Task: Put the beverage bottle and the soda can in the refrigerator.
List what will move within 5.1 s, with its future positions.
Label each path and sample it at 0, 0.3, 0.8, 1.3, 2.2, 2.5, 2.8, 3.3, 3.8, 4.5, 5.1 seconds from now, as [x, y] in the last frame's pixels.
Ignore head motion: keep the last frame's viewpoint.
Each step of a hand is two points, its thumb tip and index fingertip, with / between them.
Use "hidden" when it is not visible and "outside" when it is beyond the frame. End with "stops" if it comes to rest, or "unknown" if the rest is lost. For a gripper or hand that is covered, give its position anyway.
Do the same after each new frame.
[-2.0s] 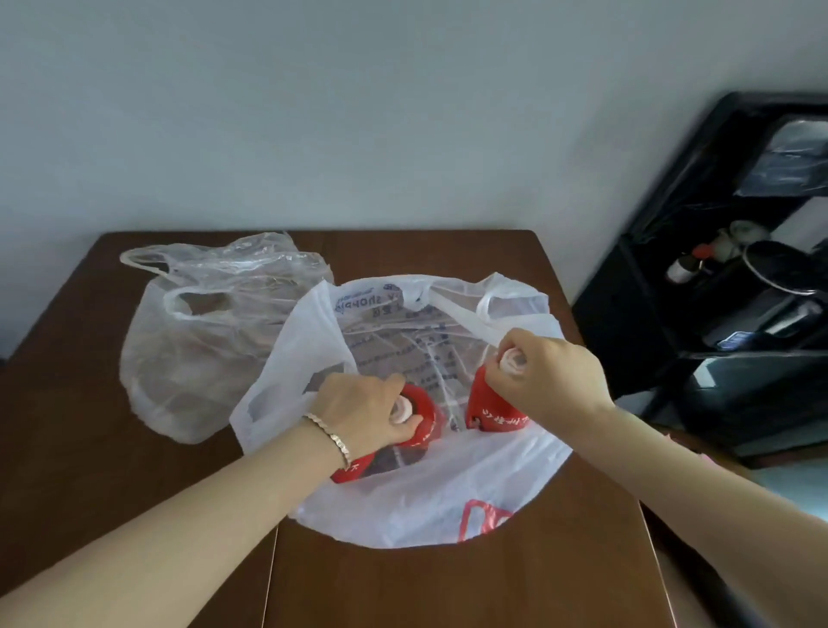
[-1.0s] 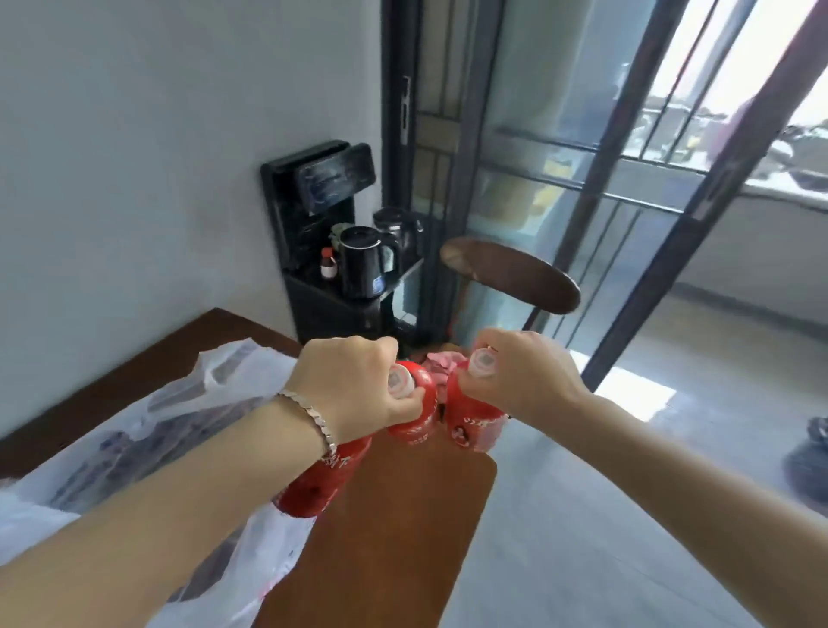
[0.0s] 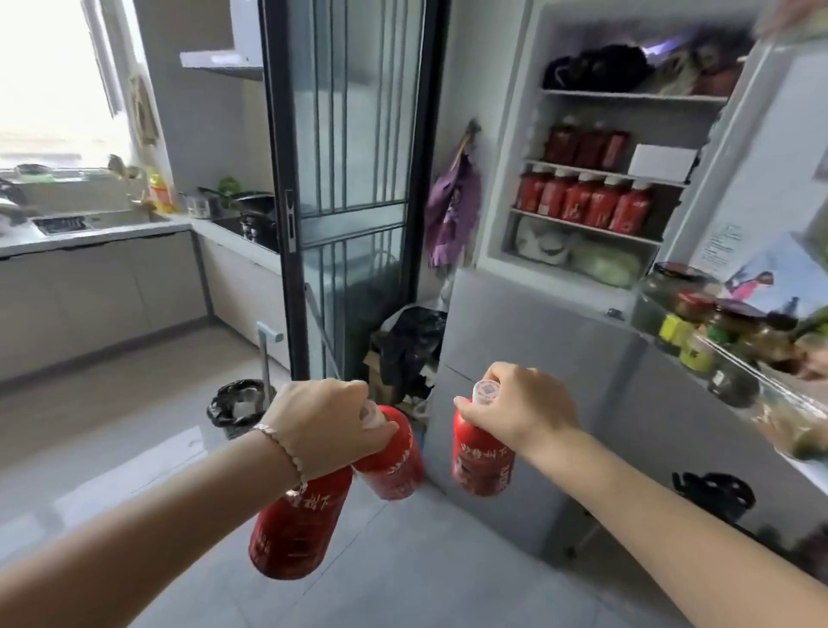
red juice bottle with white cap: [483, 447] [552, 329] [609, 187] [613, 143] [597, 140] stops
red juice bottle with white cap: [389, 454] [490, 327] [562, 210] [575, 172] [578, 166] [609, 146] [629, 158] [626, 153] [623, 148] stops
red juice bottle with white cap: [301, 515] [436, 336] [520, 214] [541, 178] [536, 165] [567, 147] [567, 141] [571, 147] [572, 140] stops
left hand: [399, 411]/[354, 417] [505, 286]/[478, 284] [576, 168]/[552, 171] [591, 135]/[568, 139] [587, 124]/[567, 132] [604, 102]/[585, 107] [597, 105]/[584, 104] [585, 115]/[581, 105] [573, 166]/[581, 138] [550, 176]/[542, 179] [578, 234]/[568, 238]
right hand: [450, 394]/[479, 385] [538, 285]/[554, 287] [612, 152]/[622, 158] [622, 104]/[633, 110] [577, 149]/[567, 130] [586, 130]/[602, 118] [608, 138]/[635, 133] [604, 153]/[639, 145] [606, 157]/[609, 155] [586, 165]/[585, 174] [651, 222]/[655, 233]

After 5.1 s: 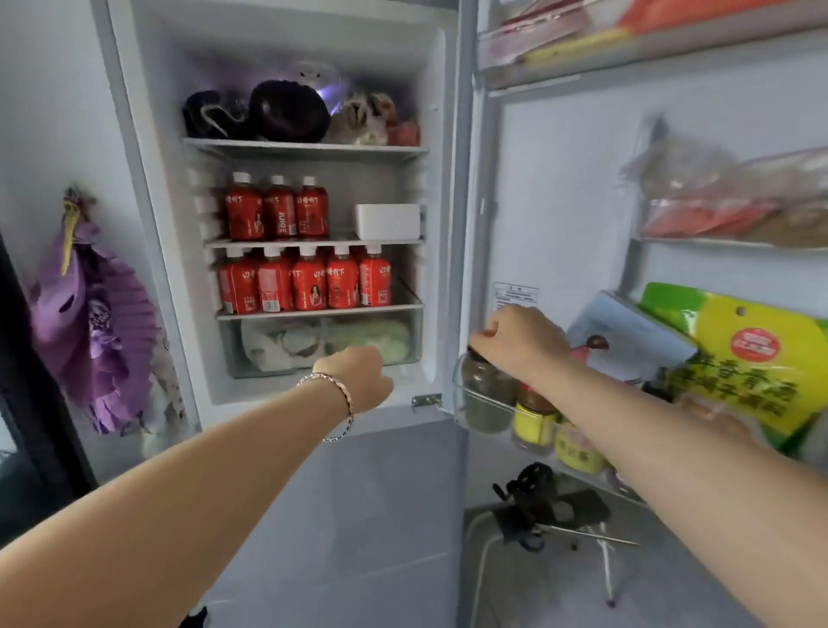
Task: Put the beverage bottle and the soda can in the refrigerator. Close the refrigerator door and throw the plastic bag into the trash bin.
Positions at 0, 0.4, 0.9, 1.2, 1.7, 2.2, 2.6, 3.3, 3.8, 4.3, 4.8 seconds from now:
grey refrigerator door with shelves and magnets: [660, 240] [660, 240] [656, 235] [695, 263] [540, 344] [350, 279] [282, 252] [254, 248] [182, 276] hidden hidden
left hand: [377, 376]/[368, 390] [592, 408]/[581, 420] [637, 393]/[637, 413] [582, 425]/[588, 456] [329, 529]/[348, 577] [26, 533]/[15, 559] [29, 411]/[28, 428] [21, 383]/[5, 401] outside unknown
right hand: [478, 332]/[497, 350] outside outside outside [627, 565]/[646, 499] [108, 431]/[124, 407] [123, 348]/[137, 316] [139, 333]/[167, 289] outside unknown

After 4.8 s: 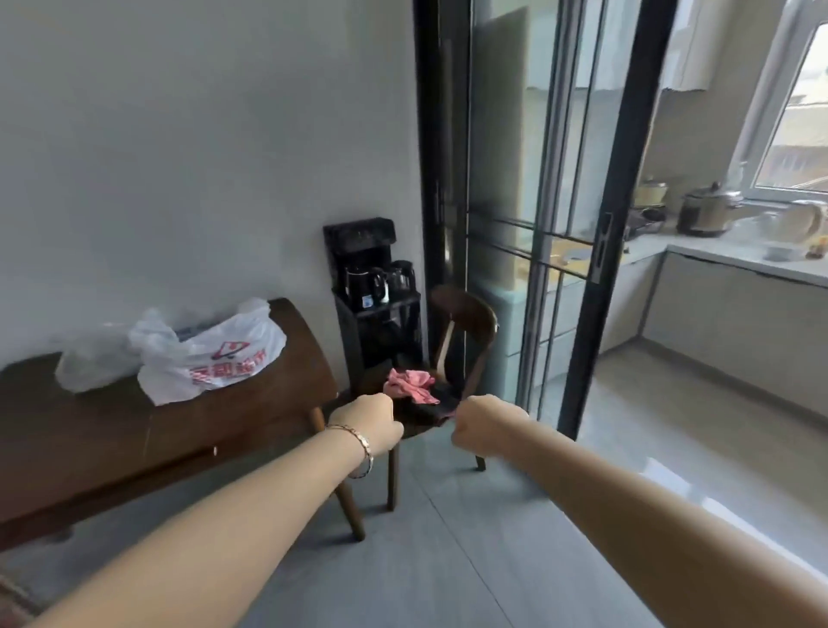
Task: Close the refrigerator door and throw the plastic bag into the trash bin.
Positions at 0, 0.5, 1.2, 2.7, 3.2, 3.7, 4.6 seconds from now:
white plastic shopping bag with red print: [210, 352] [210, 352] [210, 352] [204, 311] [193, 325] [183, 308] [92, 325]
left hand: [393, 417]/[388, 419] [202, 362]/[200, 365] [158, 361]/[154, 335] [176, 317]/[185, 297] [209, 292]/[207, 280] [190, 293]/[195, 284] [103, 335]/[99, 340]
right hand: [457, 429]/[462, 429] [270, 366]/[275, 372] [220, 345]/[223, 309] [207, 295]/[213, 299] [221, 291]/[218, 290] [194, 300]/[193, 283] [111, 341]/[101, 324]

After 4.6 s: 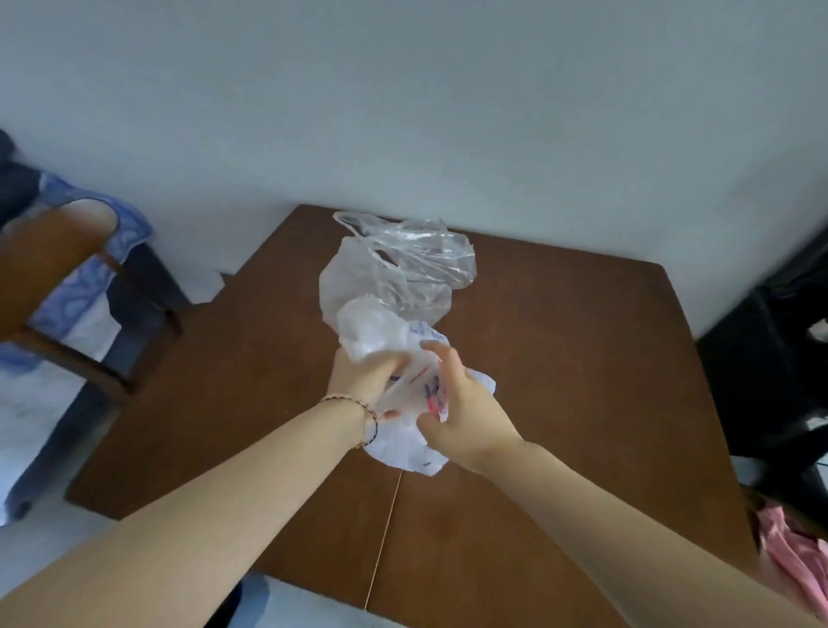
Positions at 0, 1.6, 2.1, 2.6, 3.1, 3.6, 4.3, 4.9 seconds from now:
white plastic shopping bag with red print: [404, 386] [134, 611] outside stops
clear thin plastic bag: [395, 269] [395, 269] [395, 269] [395, 269] [387, 288] [391, 297] [386, 302] [342, 451]
left hand: [411, 361]/[400, 355] outside/[181, 594] unknown
right hand: [421, 409]/[416, 343] [202, 599]/[202, 601] [107, 595]/[126, 583] [108, 494]/[136, 482] [408, 324]/[406, 319] [406, 287]/[427, 222] [391, 240]/[393, 258] [300, 391]/[269, 403]

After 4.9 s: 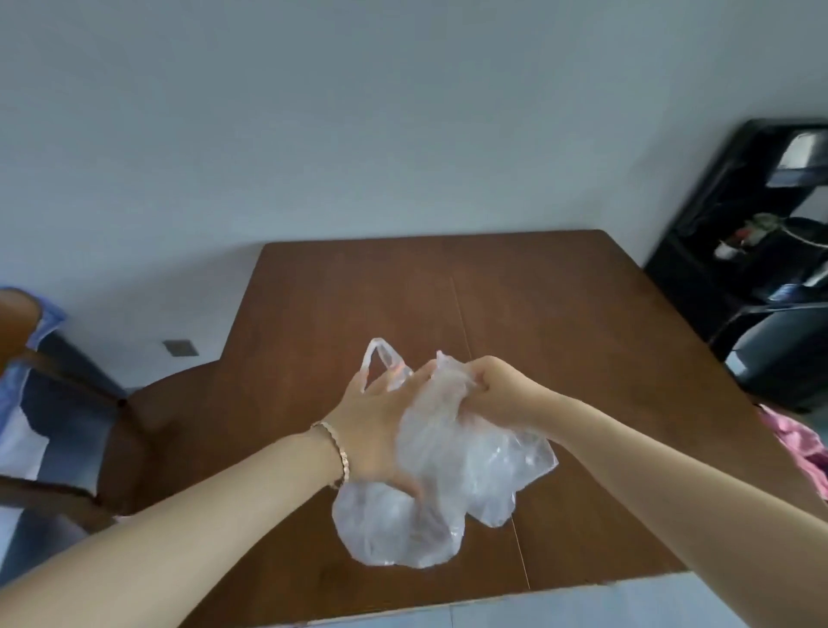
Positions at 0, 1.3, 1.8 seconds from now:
clear thin plastic bag: [437, 464] outside outside
left hand: [439, 489]/[445, 368] outside outside
right hand: [466, 397]/[466, 411] outside outside

